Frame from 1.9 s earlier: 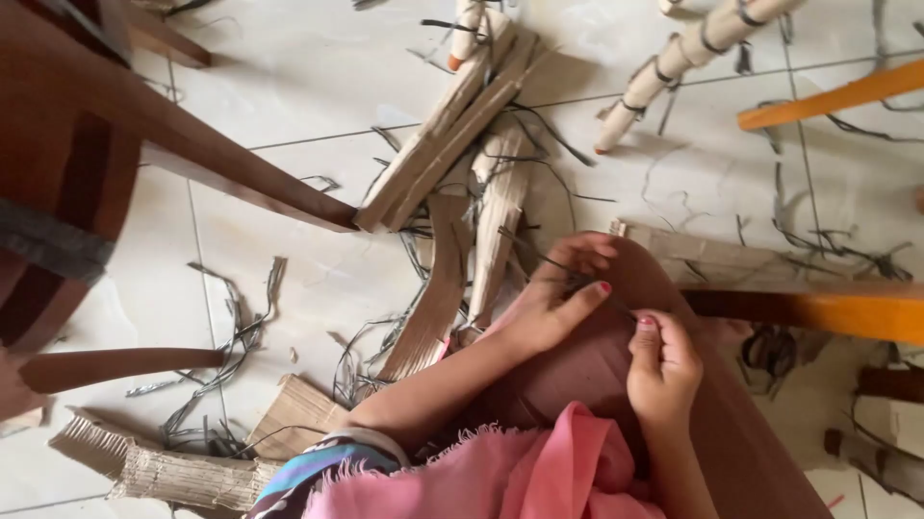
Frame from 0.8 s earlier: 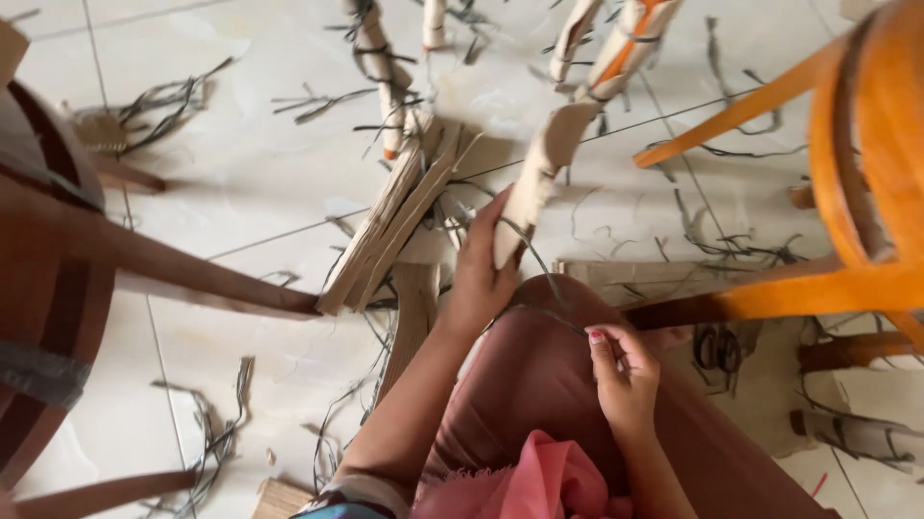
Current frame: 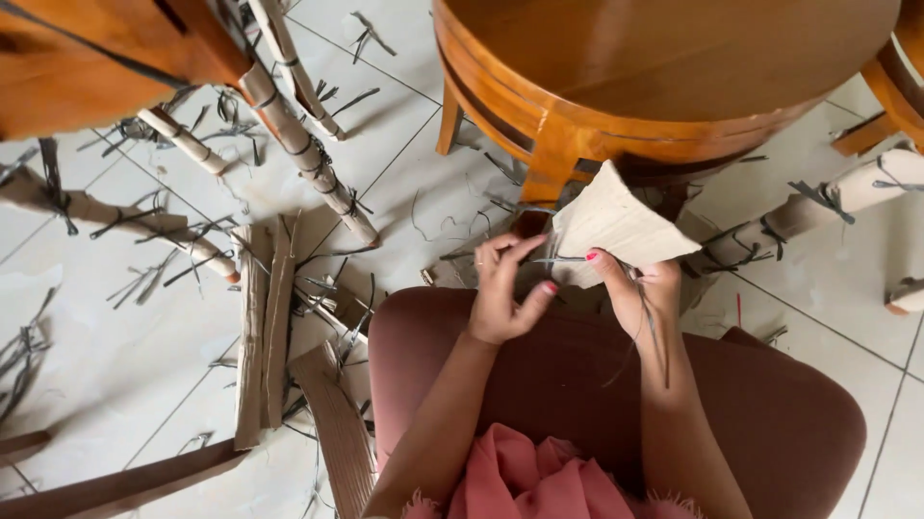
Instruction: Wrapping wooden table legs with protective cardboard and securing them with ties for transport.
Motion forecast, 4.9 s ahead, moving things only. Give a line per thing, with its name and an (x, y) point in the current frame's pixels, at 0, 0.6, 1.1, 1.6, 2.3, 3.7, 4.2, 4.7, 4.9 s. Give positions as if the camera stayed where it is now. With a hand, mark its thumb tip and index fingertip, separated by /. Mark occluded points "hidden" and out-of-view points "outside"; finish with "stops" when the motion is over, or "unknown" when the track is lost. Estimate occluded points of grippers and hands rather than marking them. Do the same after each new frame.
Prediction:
light corrugated cardboard strip: (614, 231) (585, 259) (553, 289) (543, 274) (531, 236) (528, 224) stops
dark gray plastic tie: (570, 259) (505, 252) hidden hidden hidden (569, 273) (606, 231) (590, 208) (614, 219)
left hand: (552, 286)/(541, 237) (488, 254)/(496, 223) (497, 268)/(506, 229) (474, 244)/(475, 226) (495, 246)/(479, 212) (487, 243)/(475, 217) (481, 240)/(477, 220) (477, 205)/(490, 196) (461, 227)/(476, 225)
right hand: (583, 252)/(611, 229) (623, 256)/(618, 248) (591, 281)/(596, 239) (548, 279)/(556, 290) (556, 219)/(550, 216) (575, 278)/(571, 267) (606, 245)/(603, 226) (599, 214)/(594, 201) (623, 245)/(628, 223)

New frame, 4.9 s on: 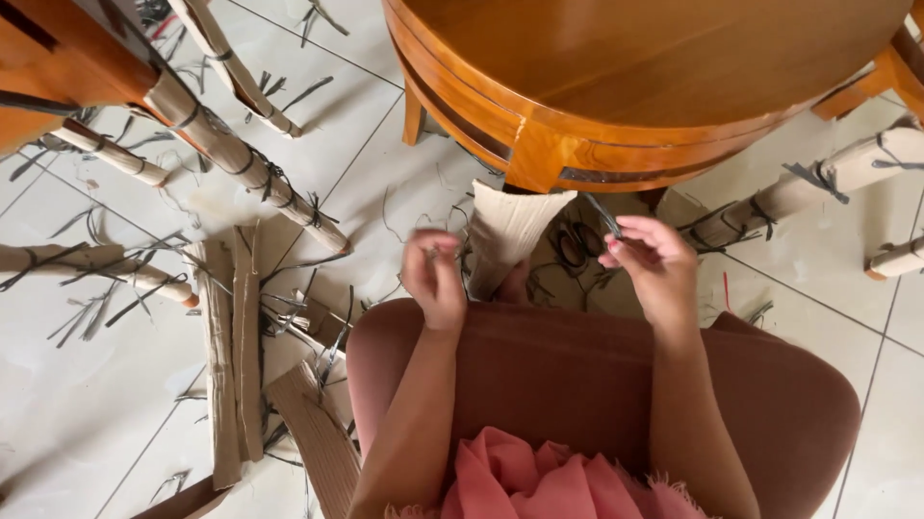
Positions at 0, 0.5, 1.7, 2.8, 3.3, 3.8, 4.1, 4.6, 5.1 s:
dark gray plastic tie: (606, 218) (559, 259) (574, 262) (526, 247) (535, 265) (565, 247) (604, 267) (598, 255) (597, 244)
left hand: (439, 242)/(456, 239) (575, 276)/(591, 270) (596, 285)/(602, 272) (514, 274)/(527, 276) (526, 262)/(542, 268) (576, 259)/(599, 255) (569, 254)/(591, 248) (559, 257)/(584, 221) (568, 257)/(581, 249)
right hand: (617, 246)/(622, 221) (571, 300)/(570, 295) (598, 272)/(593, 275) (605, 296)/(611, 298) (608, 273)/(608, 251) (588, 280)/(590, 276) (634, 261)/(625, 266) (568, 288)/(575, 281) (687, 249)/(680, 251)

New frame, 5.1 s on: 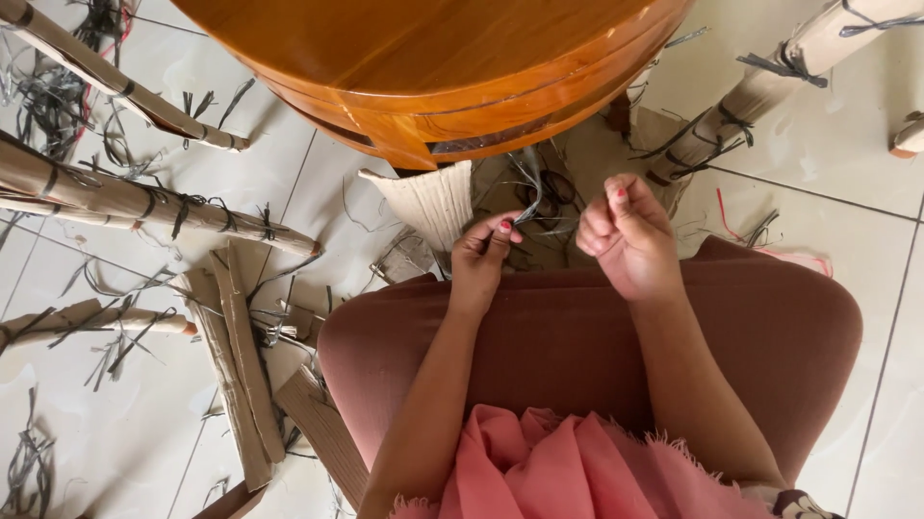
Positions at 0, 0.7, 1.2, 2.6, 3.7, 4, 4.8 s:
dark gray plastic tie: (533, 202) (562, 207) (541, 217) (545, 241) (503, 264) (532, 256) (502, 256)
left hand: (504, 223)/(517, 212) (520, 226)/(528, 222) (522, 223)/(534, 228) (488, 226)/(531, 238) (492, 233)/(538, 222) (492, 233)/(541, 213) (521, 274)/(525, 207)
right hand: (619, 191)/(613, 195) (588, 192)/(575, 213) (559, 210)/(547, 228) (589, 202)/(612, 238) (520, 259)/(505, 247) (556, 237)/(550, 238) (546, 234)/(543, 208)

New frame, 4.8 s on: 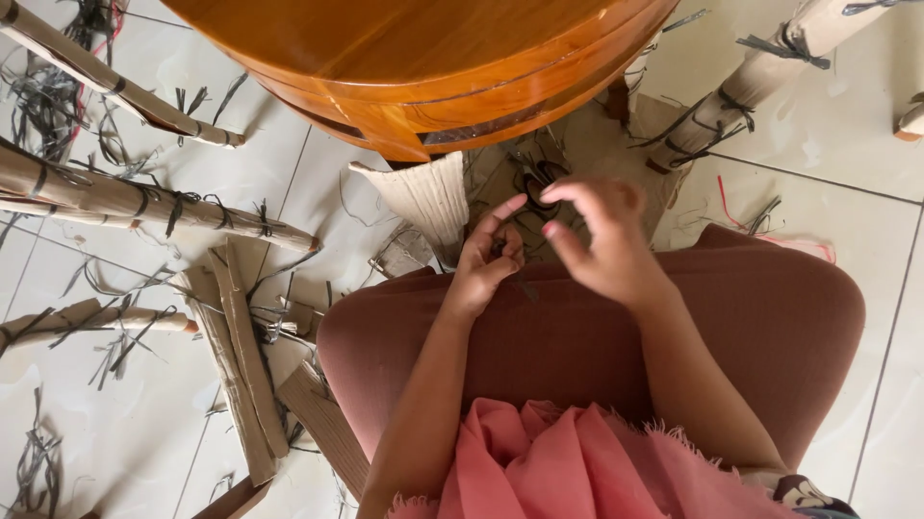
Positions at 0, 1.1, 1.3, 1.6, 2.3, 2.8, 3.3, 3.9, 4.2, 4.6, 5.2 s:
light corrugated cardboard strip: (427, 200) (440, 190) (451, 184) (444, 177) (444, 180) (427, 173) (422, 177) (410, 206) stops
dark gray plastic tie: (500, 248) (482, 175) (475, 179) (474, 174) (473, 161) (423, 196) (425, 196) (345, 180) (362, 182) (359, 179) (357, 170)
left hand: (519, 265)/(521, 198) (425, 210)/(384, 195) (429, 200)/(387, 183) (396, 182)/(393, 176) (368, 152)/(388, 159) (416, 206)/(404, 199) (403, 191)/(411, 194) (312, 198)/(346, 207) (358, 200)/(373, 188) (355, 189)/(373, 201) (386, 164)/(359, 190)
right hand: (543, 224)/(539, 198) (501, 184)/(491, 173) (479, 188)/(484, 164) (457, 175)/(465, 148) (461, 163)/(470, 165) (452, 177)/(446, 184) (461, 182)/(451, 188) (406, 195)/(402, 206) (405, 198)/(403, 211) stops

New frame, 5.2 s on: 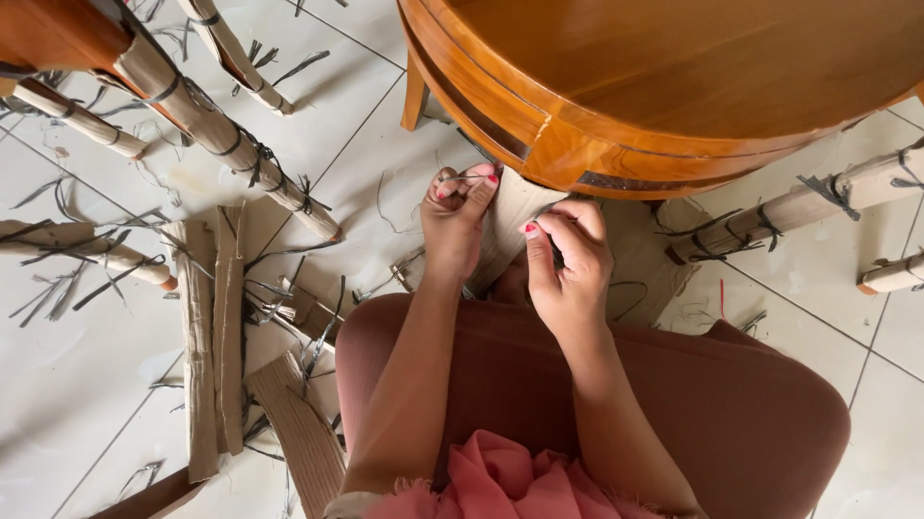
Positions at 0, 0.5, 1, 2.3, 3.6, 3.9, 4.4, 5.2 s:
light corrugated cardboard strip: (508, 223) (508, 223) (508, 223) (523, 198) (525, 234) stops
dark gray plastic tie: (476, 177) (458, 187) (533, 215) (528, 255) (566, 224) (546, 215) (548, 210) (523, 224)
left hand: (488, 180)/(451, 196) (445, 175)/(420, 161) (492, 216)/(487, 225) (554, 214)/(564, 219) (541, 213)/(555, 220) (550, 202)/(560, 212) (550, 202)/(556, 214) (541, 204)/(544, 216)
right hand: (535, 221)/(527, 235) (529, 220)/(524, 233) (530, 221)/(520, 229) (504, 298)/(499, 304) (616, 248)/(609, 258) (593, 248)/(590, 251) (562, 224)/(567, 208) (534, 220)/(544, 220)

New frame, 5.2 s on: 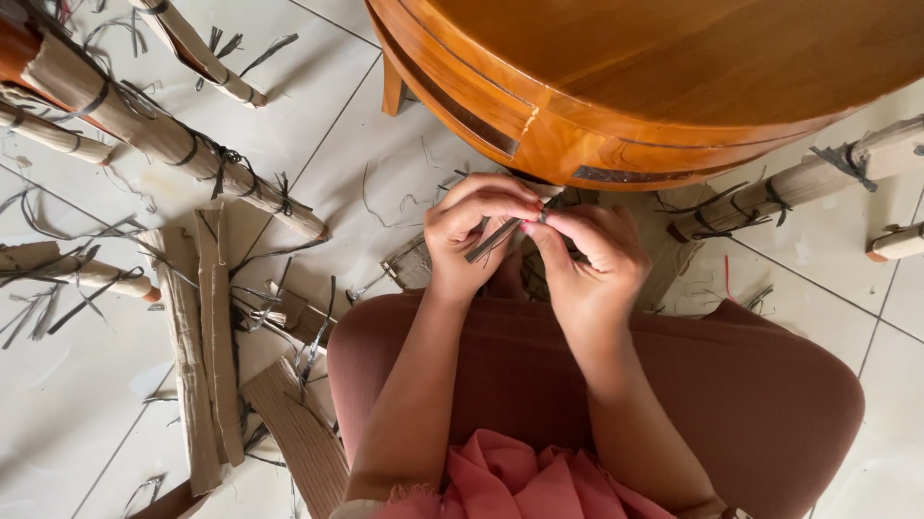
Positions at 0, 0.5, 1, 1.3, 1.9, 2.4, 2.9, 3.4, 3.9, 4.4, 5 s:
dark gray plastic tie: (517, 223) (533, 217) (518, 223) (518, 235) (523, 237) (535, 226) (530, 232) (542, 215) (537, 215) (536, 198) (553, 198)
left hand: (536, 203)/(540, 216) (538, 205)/(543, 217) (534, 203)/(542, 216) (540, 212)/(544, 224) (536, 223)/(539, 227) (538, 220)/(545, 227) (554, 227)/(561, 234) (556, 235)/(560, 241) (512, 213)/(516, 219) (502, 203)/(501, 204) (552, 214)/(557, 209)
right hand: (529, 217)/(541, 217) (552, 219)/(557, 218) (545, 208)/(552, 211) (543, 221)/(537, 213) (539, 206)/(549, 211) (582, 206)/(567, 202) (557, 212)/(562, 215) (599, 208)/(573, 222) (569, 244)/(562, 266) (571, 182)/(559, 198) (573, 189)/(562, 200)

